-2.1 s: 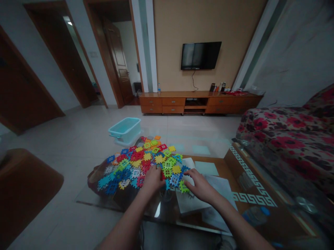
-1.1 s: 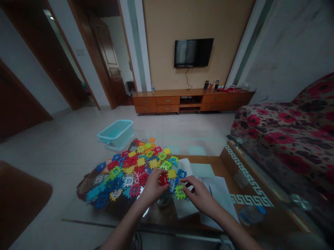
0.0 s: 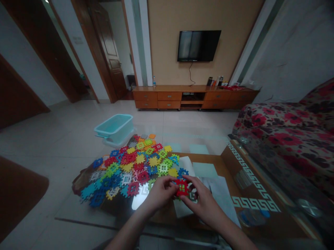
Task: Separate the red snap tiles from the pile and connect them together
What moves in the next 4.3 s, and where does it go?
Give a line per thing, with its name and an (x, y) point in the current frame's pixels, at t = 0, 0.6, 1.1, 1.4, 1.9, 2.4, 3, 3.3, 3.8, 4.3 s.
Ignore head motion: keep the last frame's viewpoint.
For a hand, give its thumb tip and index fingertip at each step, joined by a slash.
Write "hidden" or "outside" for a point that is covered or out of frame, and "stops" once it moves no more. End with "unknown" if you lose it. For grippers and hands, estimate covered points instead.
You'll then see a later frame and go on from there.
red snap tile: (181, 188) (184, 194) (183, 195) (184, 195) (183, 187) (181, 191) (182, 191) stops
red snap tile: (144, 177) hidden hidden hidden (169, 181) (178, 190) (181, 192) stops
left hand: (180, 187)/(180, 183) (145, 180)/(146, 172) (141, 178)/(146, 171) (143, 180)/(146, 171) (174, 186)/(171, 173) (181, 192)/(187, 184) (181, 193)/(182, 188) (182, 194)/(182, 189) (184, 196)/(183, 190) (183, 199)/(183, 191)
right hand: (183, 195)/(182, 178) (189, 204)/(180, 187) (187, 205)/(180, 190) (188, 204)/(181, 189) (186, 195)/(183, 179) (185, 200)/(180, 182) (187, 200)/(182, 182) (187, 202)/(181, 182) stops

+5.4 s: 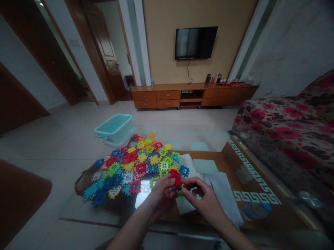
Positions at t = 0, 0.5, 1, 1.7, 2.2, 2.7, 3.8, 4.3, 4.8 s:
red snap tile: (177, 178) (179, 181) (179, 182) (180, 181) (183, 175) (181, 177) stops
red snap tile: (175, 178) (177, 181) (177, 182) (179, 181) (183, 175) (181, 177) stops
left hand: (175, 180)/(176, 177) (178, 183)/(180, 177) (178, 184)/(181, 178) (180, 185)/(182, 177) (184, 186)/(180, 184) (182, 183)/(183, 192) stops
right hand: (183, 189)/(185, 187) (183, 188)/(186, 188) (182, 189)/(182, 188) (183, 188)/(182, 186) (190, 182)/(190, 179) (189, 185)/(188, 181) stops

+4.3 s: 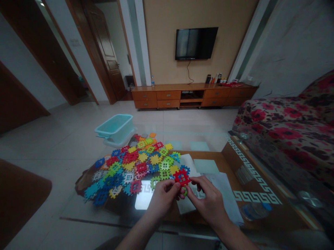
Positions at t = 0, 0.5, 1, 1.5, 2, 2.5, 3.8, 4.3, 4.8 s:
red snap tile: (182, 178) (182, 178) (181, 177) (180, 174) (194, 150) (191, 145) (188, 149) stops
red snap tile: (182, 178) (182, 178) (181, 177) (180, 174) (194, 150) (191, 145) (188, 149) stops
left hand: (181, 183)/(183, 191) (181, 183)/(183, 191) (181, 182)/(182, 191) (181, 179)/(183, 187) (185, 182)/(185, 183) (193, 186)/(193, 185) (196, 193)/(195, 189) stops
right hand: (190, 186)/(189, 181) (190, 186)/(188, 181) (191, 186)/(189, 181) (190, 182)/(188, 178) (199, 154)/(199, 154) (194, 149)/(195, 149) (192, 153)/(192, 152) stops

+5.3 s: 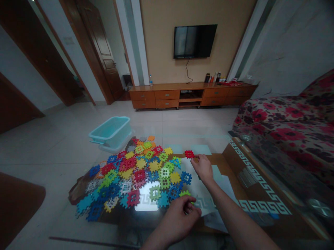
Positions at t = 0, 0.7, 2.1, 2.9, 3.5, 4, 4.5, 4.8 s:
red snap tile: (140, 176) (140, 176) hidden (145, 177) (179, 202) (181, 193) (184, 193) (184, 193)
red snap tile: hidden hidden hidden hidden (136, 188) (136, 188) (147, 192) (154, 195)
left hand: (201, 211)/(198, 202) (200, 211)/(199, 203) (144, 183)/(144, 177) (150, 182)/(147, 172) (178, 199)/(171, 196) (177, 199)/(173, 191) (143, 185)/(143, 174) (145, 183)/(145, 173)
right hand: (193, 158)/(194, 157) (196, 157)/(197, 159) (184, 207)/(183, 206) (187, 206)/(186, 207) (182, 202)/(184, 202) (185, 192)/(184, 191) (188, 190)/(187, 190) (189, 189)/(188, 190)

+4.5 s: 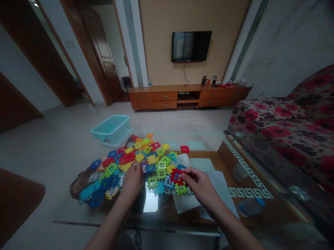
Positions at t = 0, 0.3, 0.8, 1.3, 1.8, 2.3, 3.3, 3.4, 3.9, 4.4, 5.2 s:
red snap tile: (177, 176) (177, 176) (179, 178) (179, 180) (176, 183) (174, 184) stops
red snap tile: (144, 175) (151, 176) (162, 179) (171, 182) (173, 185) stops
left hand: (142, 175)/(141, 166) (143, 173)/(143, 165) (165, 176)/(164, 172) (170, 184)/(173, 175) (171, 189)/(174, 176) (171, 188)/(171, 178) (172, 187)/(170, 180) (172, 188)/(170, 180) (173, 188)/(170, 180) (175, 190)/(171, 182) (174, 192)/(175, 192)
right hand: (181, 173)/(181, 175) (182, 173)/(181, 175) (181, 173)/(181, 175) (179, 175)/(177, 174) (177, 177)/(176, 177) (177, 178)/(175, 176) (176, 195)/(171, 176) (177, 195)/(171, 177) (177, 195)/(171, 178) (177, 196)/(171, 181) (179, 192)/(173, 180)

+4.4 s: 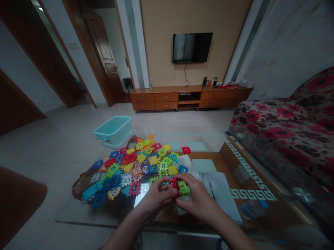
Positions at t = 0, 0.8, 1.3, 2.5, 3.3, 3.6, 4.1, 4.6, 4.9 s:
left hand: (177, 191)/(173, 183) (177, 193)/(177, 193) (173, 189)/(173, 196) (172, 182)/(174, 177) (176, 189)/(176, 187) (174, 188)/(172, 192) (174, 184)/(171, 190) stops

